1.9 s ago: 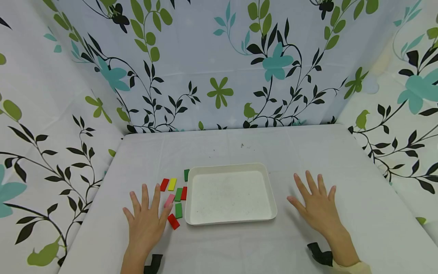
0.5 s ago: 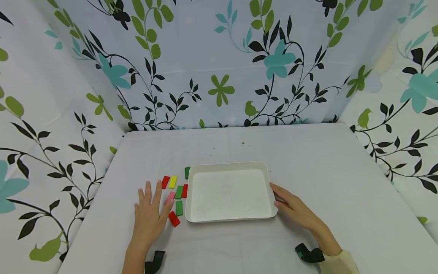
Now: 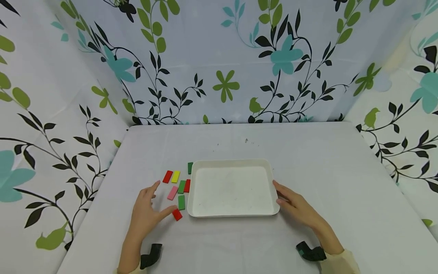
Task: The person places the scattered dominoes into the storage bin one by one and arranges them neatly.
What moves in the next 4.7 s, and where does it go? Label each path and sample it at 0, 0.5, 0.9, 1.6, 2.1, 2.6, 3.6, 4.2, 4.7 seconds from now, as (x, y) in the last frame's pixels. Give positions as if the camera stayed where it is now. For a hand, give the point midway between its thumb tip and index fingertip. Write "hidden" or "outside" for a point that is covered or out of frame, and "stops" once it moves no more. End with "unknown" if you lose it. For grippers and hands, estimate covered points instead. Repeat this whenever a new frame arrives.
red domino: (177, 215) (177, 215) (177, 215) (175, 211) (168, 201) (200, 167) (257, 164) (264, 173) (265, 174)
left hand: (165, 193) (173, 209) (173, 211) (172, 211) (167, 200) (197, 167) (254, 164) (259, 173) (260, 174)

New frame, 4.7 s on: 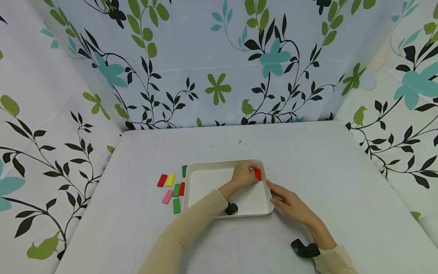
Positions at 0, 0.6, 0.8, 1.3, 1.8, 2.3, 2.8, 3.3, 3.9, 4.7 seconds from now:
red domino: (162, 180) (162, 180) (162, 180) (162, 180) (162, 180) (162, 180) (162, 180) (162, 179) (163, 181) (156, 169)
left hand: (253, 175) (249, 168) (240, 162) (183, 146) (153, 167) (157, 177) (158, 179) (160, 179) (160, 180) (154, 168)

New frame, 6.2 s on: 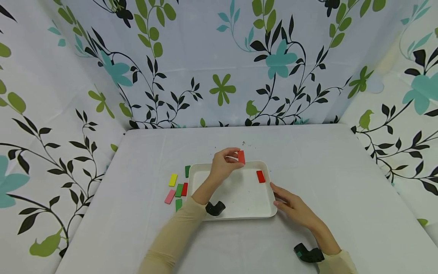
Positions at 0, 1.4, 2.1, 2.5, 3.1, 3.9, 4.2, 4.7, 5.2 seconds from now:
red domino: (242, 157) (254, 177) stops
left hand: (238, 157) (250, 176) (251, 176) (251, 175) (240, 157) (170, 144) (160, 153) (162, 167) (168, 175)

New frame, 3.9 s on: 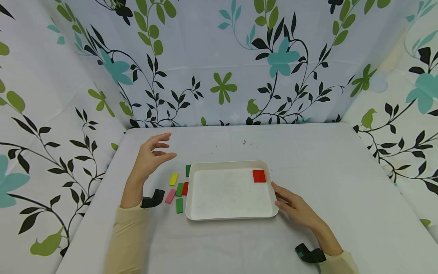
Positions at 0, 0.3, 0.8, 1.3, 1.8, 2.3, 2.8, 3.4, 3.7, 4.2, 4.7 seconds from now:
yellow domino: (174, 179) (174, 179) (174, 179) (174, 179) (174, 179) (174, 179) (173, 179) (170, 174) (167, 170) (169, 156) (205, 143)
left hand: (171, 144) (161, 153) (163, 166) (169, 174) (170, 178) (169, 178) (170, 178) (167, 174) (163, 171) (166, 156) (201, 145)

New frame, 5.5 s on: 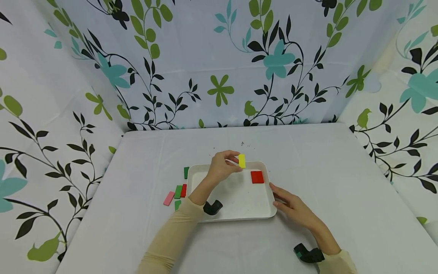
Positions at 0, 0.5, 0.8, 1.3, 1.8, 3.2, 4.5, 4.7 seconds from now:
yellow domino: (242, 161) (246, 170) (248, 174) (248, 175) stops
left hand: (237, 161) (241, 170) (242, 174) (243, 176) (244, 177) (235, 161) (162, 194) (165, 196)

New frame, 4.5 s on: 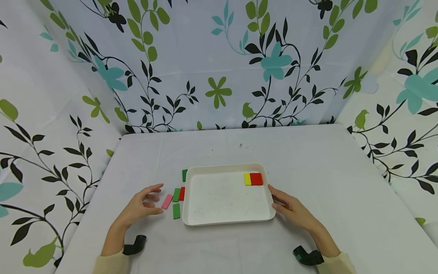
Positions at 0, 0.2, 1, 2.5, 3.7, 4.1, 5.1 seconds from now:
pink domino: (167, 202) (167, 202) (167, 202) (164, 198) (184, 159) (211, 155) (239, 174)
left hand: (160, 197) (163, 199) (165, 201) (161, 198) (181, 159) (208, 155) (237, 174)

